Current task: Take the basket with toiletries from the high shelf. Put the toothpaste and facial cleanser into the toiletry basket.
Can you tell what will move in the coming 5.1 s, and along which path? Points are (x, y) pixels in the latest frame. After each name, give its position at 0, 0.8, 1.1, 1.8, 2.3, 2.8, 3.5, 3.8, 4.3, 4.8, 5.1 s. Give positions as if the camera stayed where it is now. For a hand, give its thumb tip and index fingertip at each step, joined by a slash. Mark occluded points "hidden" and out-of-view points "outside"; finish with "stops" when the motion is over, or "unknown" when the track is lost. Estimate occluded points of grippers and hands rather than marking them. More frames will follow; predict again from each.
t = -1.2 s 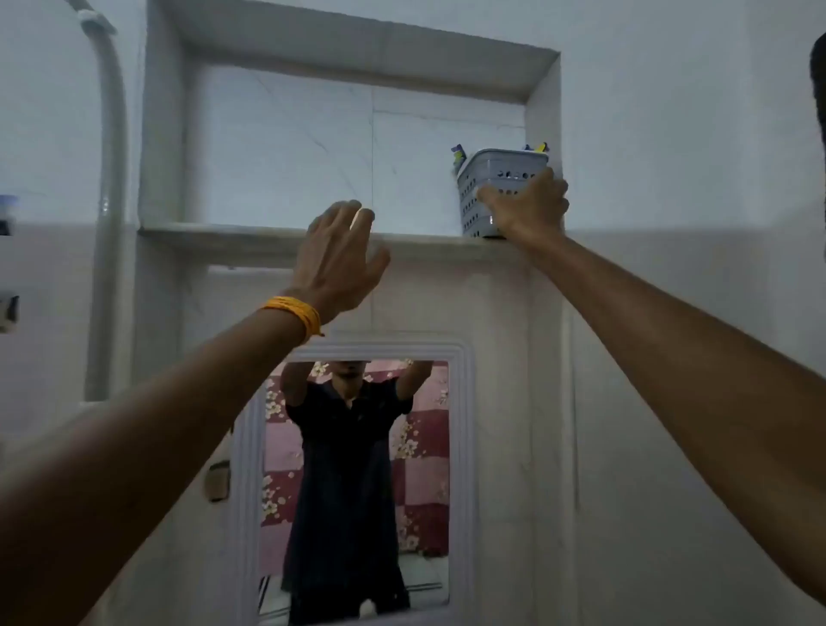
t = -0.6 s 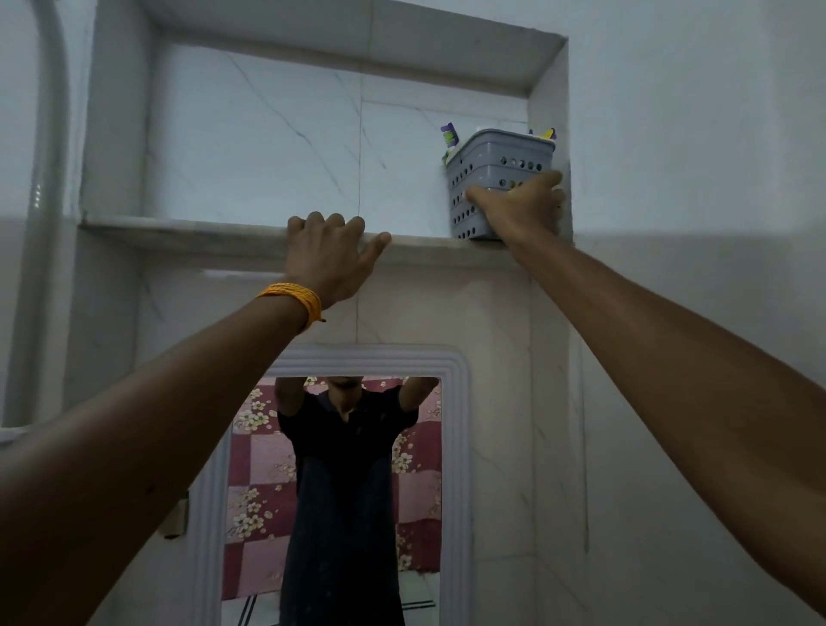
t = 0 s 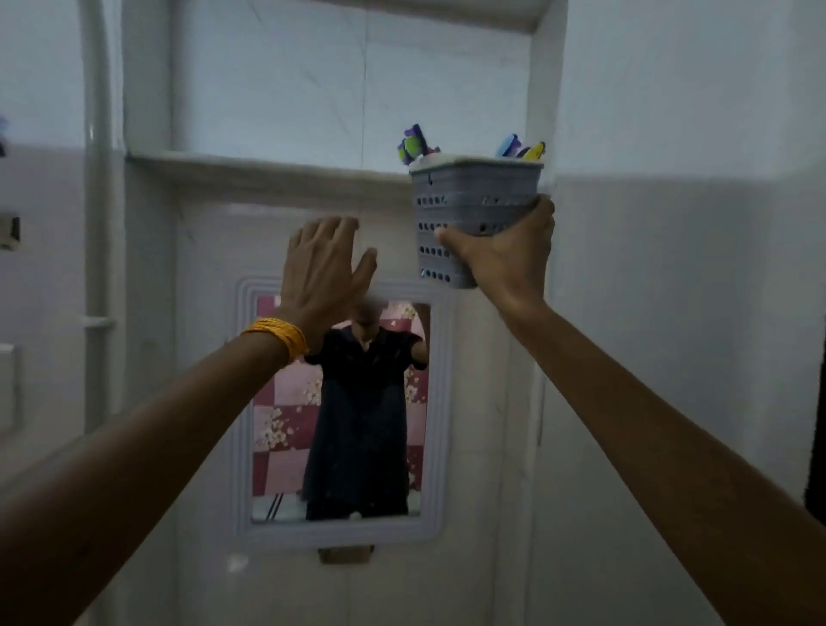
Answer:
grey perforated toiletry basket: (474, 217) outside outside outside outside outside outside outside outside outside outside
red toothpaste tube: hidden outside outside outside outside outside outside outside outside (333, 620) outside
left hand: (373, 249)/(353, 232) outside outside outside outside/(340, 615) outside outside outside outside (334, 611)/(336, 585) outside
right hand: (439, 231)/(519, 198) outside outside outside outside outside outside outside outside outside outside

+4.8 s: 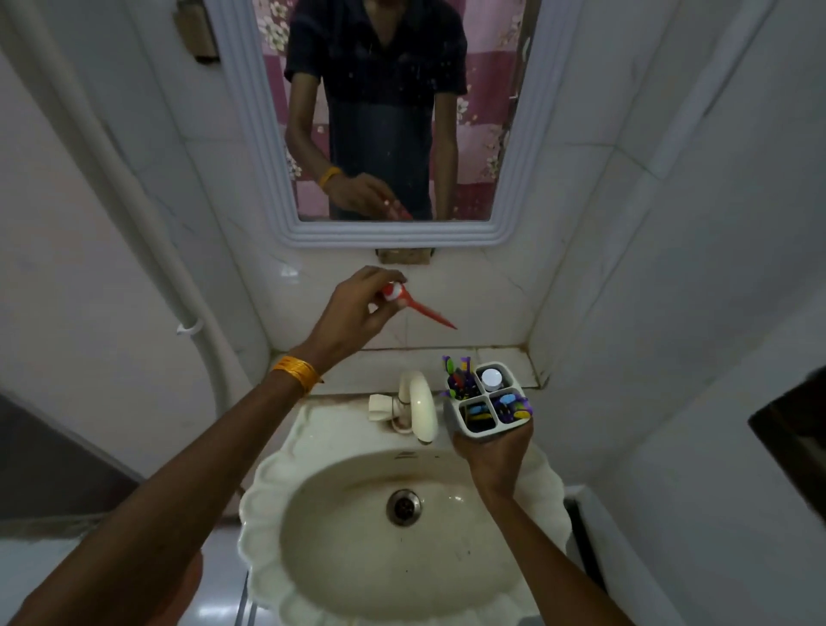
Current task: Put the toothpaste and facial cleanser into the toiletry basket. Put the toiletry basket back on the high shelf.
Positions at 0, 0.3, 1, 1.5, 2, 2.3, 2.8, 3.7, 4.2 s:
grey perforated toiletry basket: (487, 401) (490, 402) (494, 403) (498, 403) (491, 397) (513, 354) (687, 49) hidden hidden
purple and red facial cleanser tube with white cap: (492, 379) (497, 377) (492, 379) (492, 379) (492, 365) (522, 305) hidden hidden hidden
red toothpaste tube: (417, 306) (497, 376) (495, 415) (490, 405) (486, 396) (516, 340) outside hidden hidden
left hand: (403, 301)/(403, 281) (476, 342)/(477, 323) (485, 394)/(481, 382) (496, 411)/(485, 391) (447, 318)/(431, 309) (448, 269)/(430, 261) outside unknown
right hand: (447, 430)/(507, 403) (450, 431)/(506, 402) (447, 437)/(505, 406) (448, 436)/(508, 408) (456, 419)/(517, 390) (476, 367)/(551, 335) (642, 29)/outside unknown

